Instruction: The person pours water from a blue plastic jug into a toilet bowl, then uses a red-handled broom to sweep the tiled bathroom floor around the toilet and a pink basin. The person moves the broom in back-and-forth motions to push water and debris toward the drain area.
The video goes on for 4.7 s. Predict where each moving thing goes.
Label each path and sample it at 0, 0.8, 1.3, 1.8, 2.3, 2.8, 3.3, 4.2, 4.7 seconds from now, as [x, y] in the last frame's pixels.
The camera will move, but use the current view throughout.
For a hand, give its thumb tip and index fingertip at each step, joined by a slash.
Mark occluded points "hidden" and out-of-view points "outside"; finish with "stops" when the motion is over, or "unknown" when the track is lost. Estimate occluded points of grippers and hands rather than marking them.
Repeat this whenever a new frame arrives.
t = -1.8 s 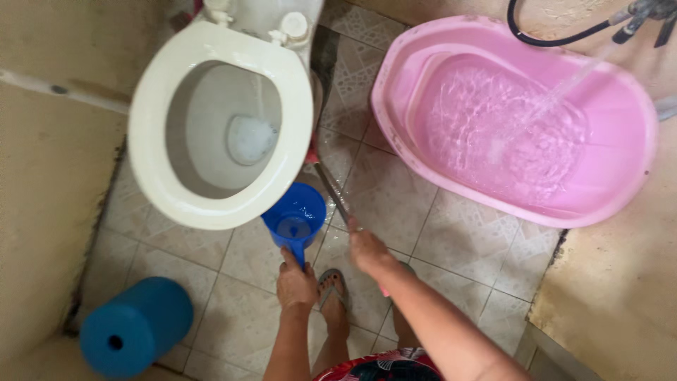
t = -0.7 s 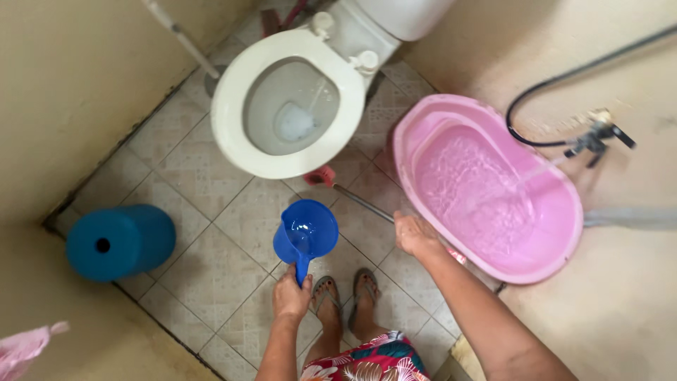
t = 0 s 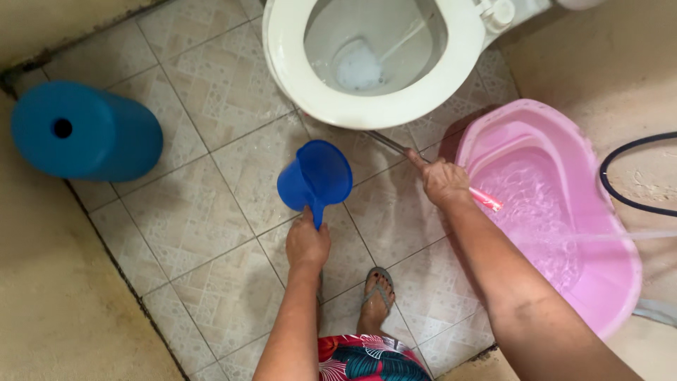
blue plastic water jug: [316, 178] [305, 169] [298, 170] [290, 169] [295, 168] [311, 178] [312, 180] [336, 175] [366, 180]
small red scrub brush with metal handle: [404, 151] [401, 171] [383, 167] [378, 166] [411, 178] [408, 183] [402, 189] [467, 189] [454, 177]
left hand: [324, 226]/[306, 207] [332, 213]/[309, 188] [321, 215]/[300, 188] [317, 215]/[295, 189] [320, 216]/[299, 189] [331, 223]/[310, 201] [326, 225]/[308, 202] [348, 219]/[331, 195] [374, 221]/[360, 198]
right hand: [435, 170]/[409, 148] [421, 188]/[408, 170] [401, 191]/[391, 167] [395, 191]/[386, 163] [436, 203]/[426, 181] [433, 204]/[419, 181] [422, 207]/[414, 189] [484, 205]/[473, 187] [472, 189]/[462, 173]

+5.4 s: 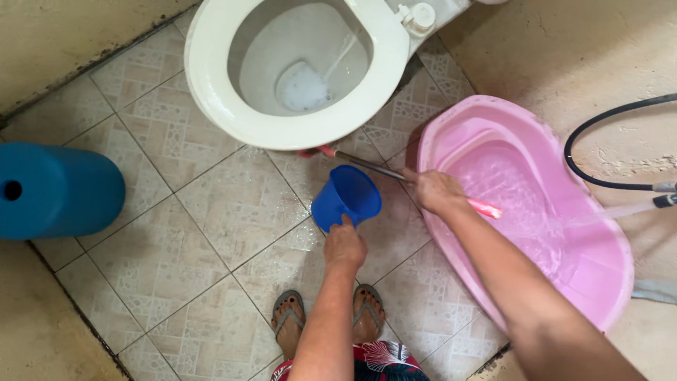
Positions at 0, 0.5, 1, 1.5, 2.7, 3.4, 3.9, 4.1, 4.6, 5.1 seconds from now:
blue plastic water jug: [346, 199] [337, 200] [332, 192] [282, 205] [283, 229] [416, 230] [460, 218] [473, 216] [451, 209] [455, 228]
small red scrub brush with metal handle: [397, 176] [399, 186] [404, 191] [363, 202] [407, 243] [440, 327] [437, 323] [430, 311] [421, 271] [426, 278]
left hand: [356, 235]/[341, 215] [345, 237]/[329, 217] [341, 231]/[325, 211] [292, 243]/[276, 225] [287, 290]/[270, 254] [379, 289]/[371, 249] [420, 259]/[432, 230] [431, 246]/[442, 225] [412, 222]/[425, 213] [431, 247]/[429, 236]
right hand: [411, 184]/[402, 170] [413, 193]/[404, 179] [415, 199]/[410, 187] [375, 212]/[366, 197] [408, 261]/[406, 261] [454, 364]/[446, 354] [453, 342]/[445, 344] [441, 336]/[438, 328] [436, 286]/[430, 281] [442, 304]/[434, 291]

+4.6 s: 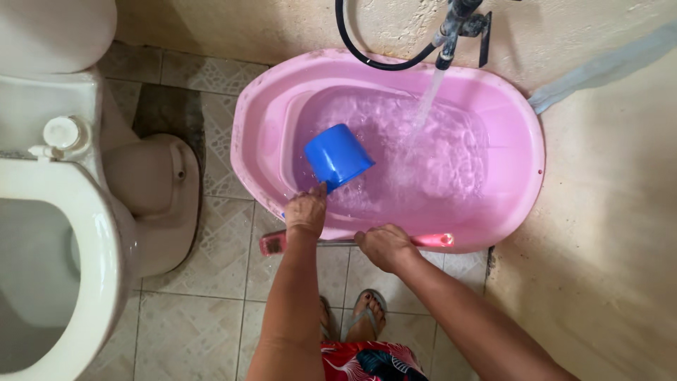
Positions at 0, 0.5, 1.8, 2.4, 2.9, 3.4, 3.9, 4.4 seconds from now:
blue plastic water jug: [338, 158] [356, 171] [145, 342] [36, 285] outside outside outside outside
small red scrub brush with metal handle: [352, 242] [356, 250] outside outside outside outside outside hidden
left hand: [313, 204]/[321, 182] [348, 211]/[341, 199] outside/[171, 368] [64, 303]/[62, 328] outside outside outside outside
right hand: [374, 245]/[368, 242] [385, 263]/[375, 252] [321, 302]/[324, 292] [256, 263]/[275, 260] [237, 351]/[251, 339] outside outside outside

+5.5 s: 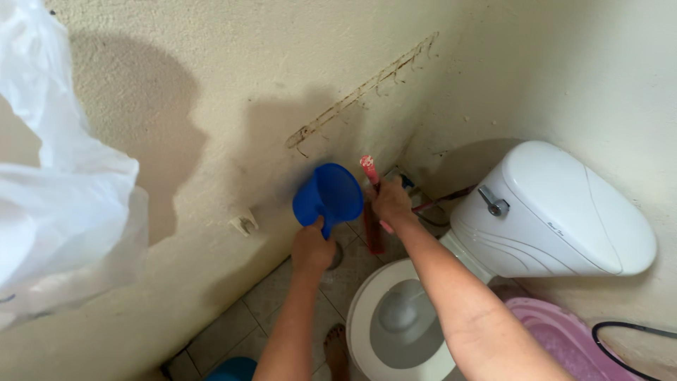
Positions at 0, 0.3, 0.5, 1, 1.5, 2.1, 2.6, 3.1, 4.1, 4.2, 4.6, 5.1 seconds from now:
blue plastic water jug: [328, 198] [334, 200] [333, 201] [338, 203] [357, 222] [401, 213] [405, 200] [388, 215] [377, 299] [381, 312] outside outside
small red scrub brush with metal handle: [378, 188] [370, 168] [369, 167] [364, 167] [397, 201] stops
red broom with worn pink-red handle: [439, 201] [439, 201] [439, 201] [439, 201] [439, 201] [439, 201] [474, 204] [481, 184] [465, 267] [470, 288] outside outside
left hand: [329, 238]/[320, 216] [329, 239]/[320, 217] [329, 241]/[319, 218] [336, 241]/[325, 220] [356, 249]/[350, 237] [396, 243]/[389, 226] [397, 232]/[392, 216] [380, 250]/[377, 232] [388, 361]/[367, 336] [387, 376]/[365, 348] outside outside
right hand: [371, 189]/[376, 182] [362, 175]/[376, 171] [362, 176]/[378, 174] [357, 175]/[373, 173] [397, 205]/[398, 199] [441, 221]/[442, 211] [455, 210]/[457, 192] [450, 199]/[447, 192] [456, 297]/[453, 288] [461, 318]/[458, 305] outside outside

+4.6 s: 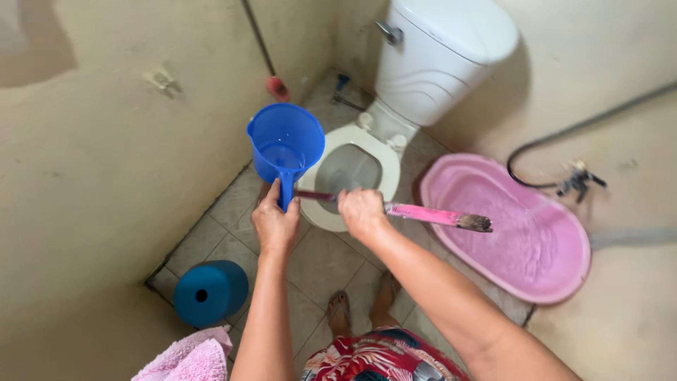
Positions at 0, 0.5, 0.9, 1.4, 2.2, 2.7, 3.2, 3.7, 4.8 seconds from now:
blue plastic water jug: [286, 145] [401, 218] [451, 211] [490, 141] [504, 1] [505, 32] hidden hidden hidden
red broom with worn pink-red handle: [370, 205] [456, 299] [478, 294] [441, 262] [445, 258] [450, 252] [463, 257] [463, 250] [476, 262]
left hand: [295, 200]/[276, 180] [392, 268]/[380, 243] [444, 261]/[430, 237] [479, 192]/[464, 168] [499, 19]/outside [470, 51]/[453, 29] [447, 272]/[461, 230] [473, 261]/[473, 257] [477, 279]/[482, 274]
right hand: [357, 214]/[348, 194] [440, 302]/[439, 289] [473, 294]/[470, 289] [457, 281]/[451, 268] [455, 262]/[449, 256] [459, 261]/[454, 256] [481, 280]/[469, 257] [490, 278]/[481, 268] [518, 281]/[507, 276]

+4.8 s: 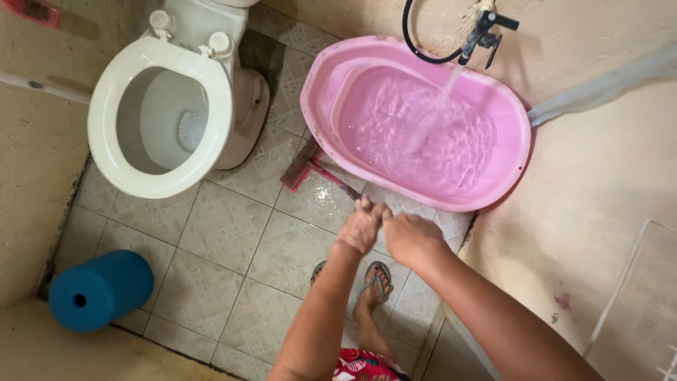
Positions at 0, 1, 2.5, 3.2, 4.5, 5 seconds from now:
red broom with worn pink-red handle: [366, 203] [343, 208] [305, 185] [279, 225] [238, 242] [177, 216]
left hand: [373, 222]/[381, 214] [351, 224]/[358, 214] [325, 197]/[325, 189] [302, 251]/[309, 235] [271, 247]/[274, 238] [216, 218]/[207, 207]
right hand: [396, 229]/[391, 220] [374, 241]/[367, 222] [330, 226]/[327, 202] [312, 265]/[302, 243] [273, 274]/[262, 249] [205, 237]/[202, 228]

